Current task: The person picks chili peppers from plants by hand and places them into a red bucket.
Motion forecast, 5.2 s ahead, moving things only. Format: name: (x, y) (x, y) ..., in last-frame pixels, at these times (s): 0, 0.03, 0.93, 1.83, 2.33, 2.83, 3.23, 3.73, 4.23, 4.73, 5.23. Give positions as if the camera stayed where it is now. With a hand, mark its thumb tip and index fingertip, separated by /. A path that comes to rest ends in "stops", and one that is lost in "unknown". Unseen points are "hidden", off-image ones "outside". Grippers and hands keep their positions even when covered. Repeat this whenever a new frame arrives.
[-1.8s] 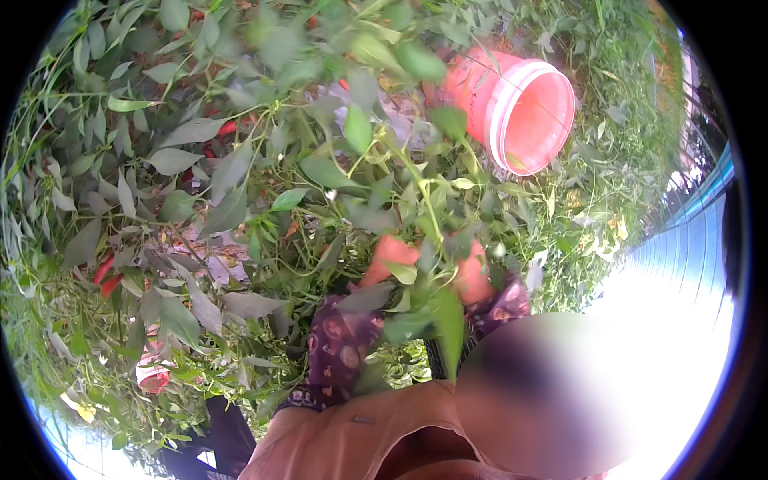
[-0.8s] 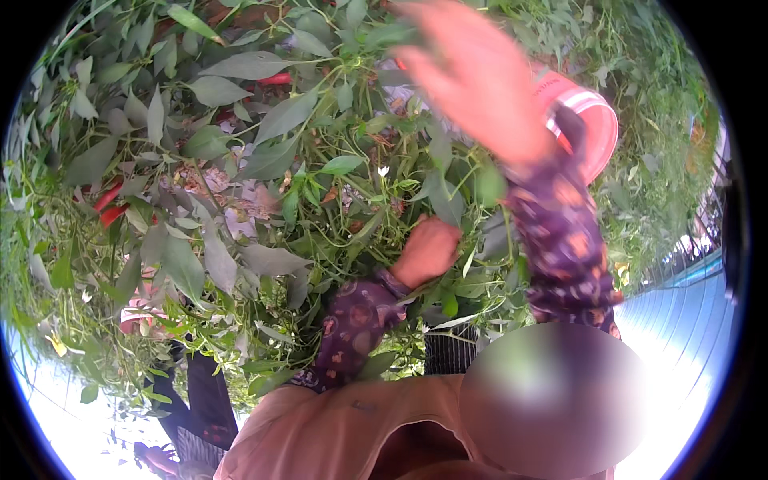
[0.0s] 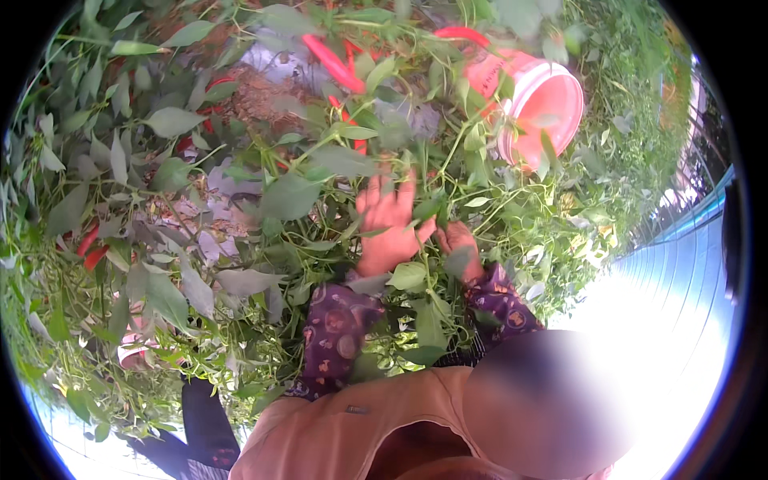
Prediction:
long red chili pepper: (332, 62) (332, 62) (332, 62) (332, 62) (472, 66) (602, 110) hidden hidden hidden hidden hidden
red chili pepper: hidden hidden hidden hidden hidden (416, 92) (416, 92) (467, 53) (567, 126) hidden hidden
left hand: (430, 215)/(410, 172) (428, 216)/(416, 176) (407, 227)/(427, 198) (409, 234)/(425, 213) (411, 232)/(424, 212) (420, 231)/(430, 213) (422, 230)/(425, 216) (429, 230)/(427, 216) (425, 225)/(426, 207) (427, 222)/(424, 207) (431, 234)/(428, 214)
right hand: (436, 228)/(442, 228) (436, 229)/(442, 229) (597, 131)/(580, 140) (478, 100)/(475, 94) (464, 74)/(459, 81) (578, 114)/(589, 120) (441, 88)/(449, 83) (461, 69)/(451, 69) (565, 132)/(570, 136) (213, 102)/(221, 96) (235, 147)/(237, 141)

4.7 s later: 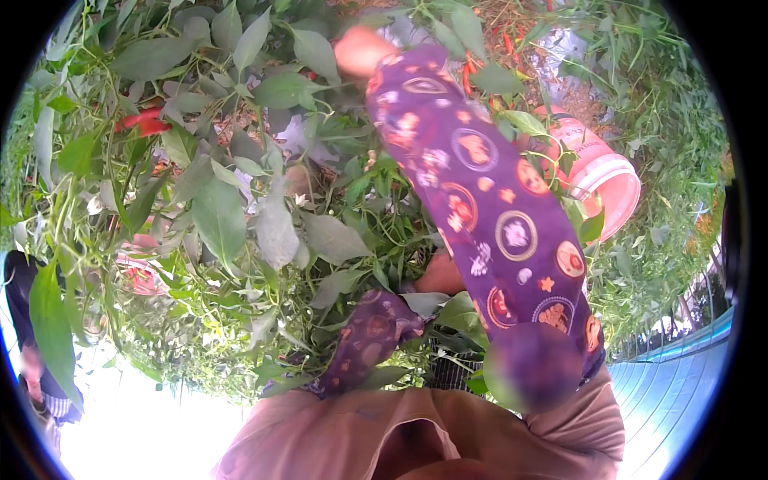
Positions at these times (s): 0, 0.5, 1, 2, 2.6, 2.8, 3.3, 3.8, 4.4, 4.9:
leafy sprig of red chili peppers: hidden hidden hidden (443, 223) (245, 285) (232, 314) (228, 343) (264, 355) (286, 378) (343, 430)
left hand: (475, 259)/(477, 244) (475, 272)/(479, 252) (473, 274)/(480, 248) (192, 205)/(252, 154) (184, 272)/(192, 243) (184, 294)/(190, 285) (204, 296)/(212, 302) (212, 318)/(240, 318) (205, 367)/(265, 352) (304, 453)/(322, 428)
right hand: (325, 58)/(331, 58) (318, 114)/(320, 110) (305, 95)/(311, 89) (334, 270)/(340, 252) (374, 378)/(355, 353) (430, 271)/(416, 226) (213, 238)/(214, 229) (284, 226)/(284, 225) (256, 295)/(267, 286) (303, 397)/(322, 395)

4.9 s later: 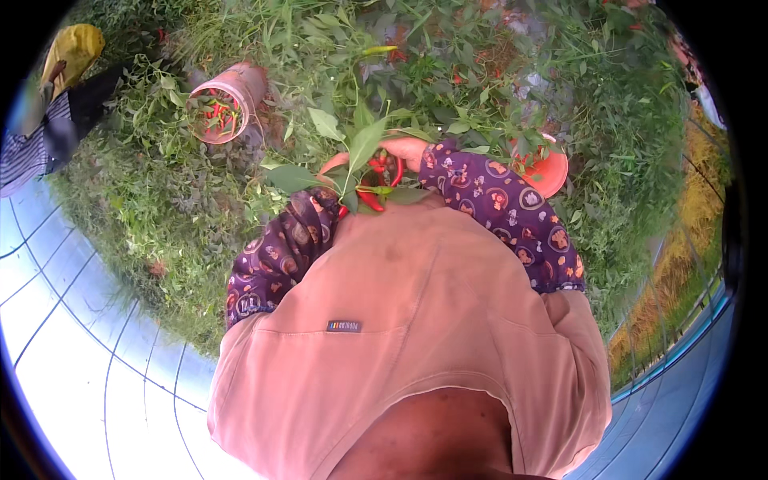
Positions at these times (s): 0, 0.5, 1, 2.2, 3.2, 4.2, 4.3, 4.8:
leafy sprig of red chili peppers: (370, 178) (349, 164) (370, 141) (379, 162) (370, 178) (400, 146) (405, 139) (368, 160)
green chili pepper with a leaf: hidden hidden hidden hidden hidden (434, 135) (444, 122) (408, 140)
left hand: (350, 167)/(365, 159) (343, 134)/(359, 132) (343, 75)/(373, 82) (404, 174)/(345, 54) (326, 26)/(340, 40) (212, 44)/(238, 32) (221, 46)/(247, 36) (288, 30)/(311, 37)
right hand: (358, 145)/(363, 158) (362, 127)/(354, 126) (364, 127)/(355, 89) (367, 105)/(358, 80) (363, 162)/(358, 142) (409, 109)/(387, 79) (409, 95)/(383, 68) (359, 116)/(352, 111)

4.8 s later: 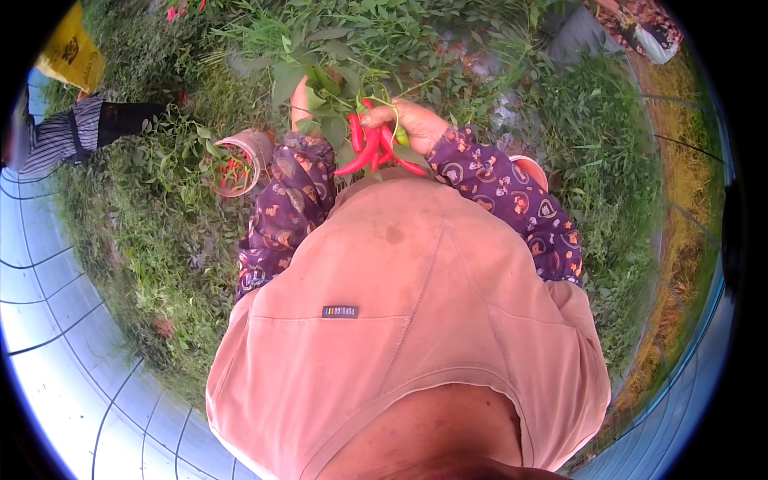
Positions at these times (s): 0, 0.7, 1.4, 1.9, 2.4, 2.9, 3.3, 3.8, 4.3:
leafy sprig of red chili peppers: (374, 144) (402, 135) (405, 129) (420, 118) (511, 173) (516, 181) stops
green chili pepper with a leaf: (402, 137) (427, 130) (432, 133) (415, 134) (374, 110) (392, 134) (414, 137) hidden hidden
left hand: (311, 69)/(327, 73) (329, 93)/(327, 81) (332, 132)/(321, 126) (393, 95)/(392, 111) (324, 92)/(333, 97) (364, 104)/(367, 113) (411, 120)/(402, 130) (301, 106)/(297, 119) (282, 202)/(288, 208)
right hand: (366, 120)/(360, 120) (395, 113)/(389, 113) (408, 103)/(408, 96) (426, 101)/(438, 91) (531, 158)/(529, 157) (552, 181)/(555, 185) (417, 150)/(413, 144) (534, 164)/(537, 160) (544, 223)/(545, 220)

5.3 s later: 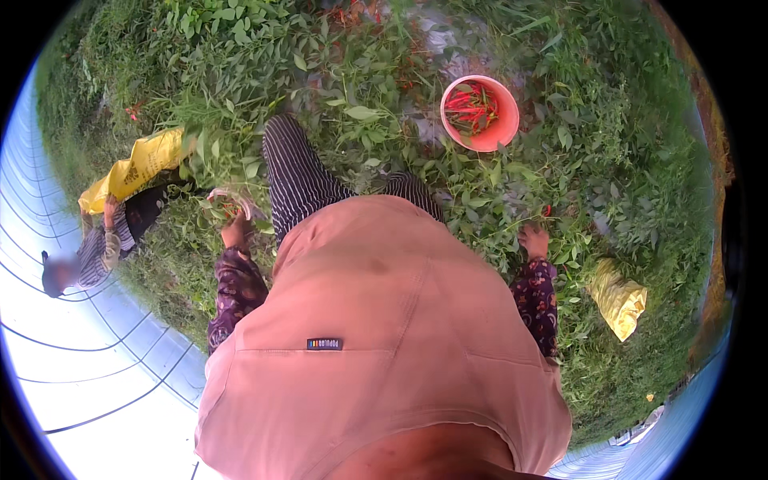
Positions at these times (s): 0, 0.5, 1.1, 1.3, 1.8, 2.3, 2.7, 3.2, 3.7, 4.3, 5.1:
long light green chili pepper: hidden (252, 151) (252, 151) (252, 151) (248, 138) (244, 122) (250, 161) (236, 170) (222, 180) (269, 146) (275, 145)
slender green chili pepper: hidden (236, 158) (236, 158) (236, 158) (236, 158) (236, 158) (217, 172) (190, 195) (225, 186) (272, 148) (286, 139)
left hand: (240, 211)/(244, 213) (252, 170)/(255, 174) (244, 172)/(246, 170) (218, 152)/(220, 150) (240, 162)/(247, 162) (238, 161)/(245, 159) (240, 160)/(246, 159) (239, 162)/(245, 161) (240, 159)/(247, 158) (245, 170)/(250, 171) (236, 169)/(236, 166)
right hand: (528, 224)/(523, 222) (479, 240)/(478, 239) (366, 167)/(371, 166) (294, 152)/(299, 152) (255, 152)/(262, 152) (238, 115)/(236, 119) (233, 150)/(245, 153) (196, 187)/(199, 186) (229, 178)/(229, 175) (263, 137)/(266, 138) (274, 135)/(278, 137)

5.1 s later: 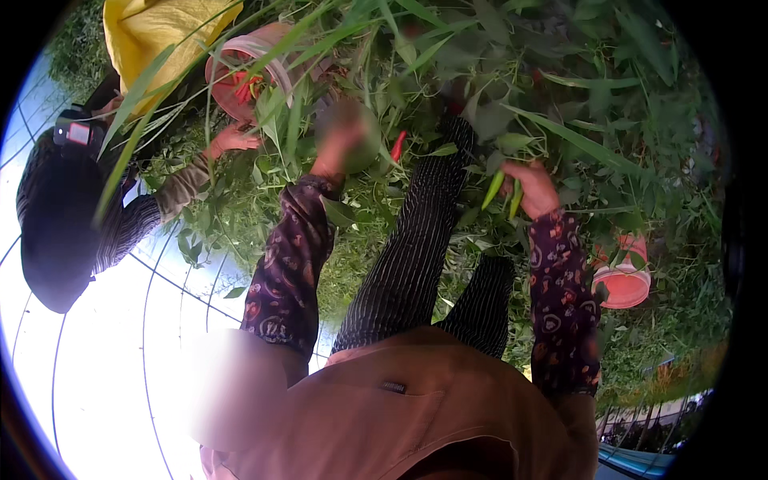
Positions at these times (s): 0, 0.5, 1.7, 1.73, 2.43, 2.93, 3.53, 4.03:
long light green chili pepper: (493, 188) (535, 291) hidden hidden hidden hidden hidden hidden
slender green chili pepper: (516, 200) (538, 301) hidden hidden hidden hidden hidden hidden
left hand: (368, 129)/(367, 112) (380, 159)/(378, 149) (178, 113)/(204, 91) (181, 113)/(206, 92) (178, 90)/(208, 73) (188, 121)/(199, 115) (202, 104)/(212, 94) (205, 69)/(222, 59)
right hand: (504, 162)/(501, 164) (559, 271)/(549, 266) (596, 371)/(592, 357) (597, 373)/(594, 358) (629, 419)/(634, 393) (631, 447)/(643, 421) unknown

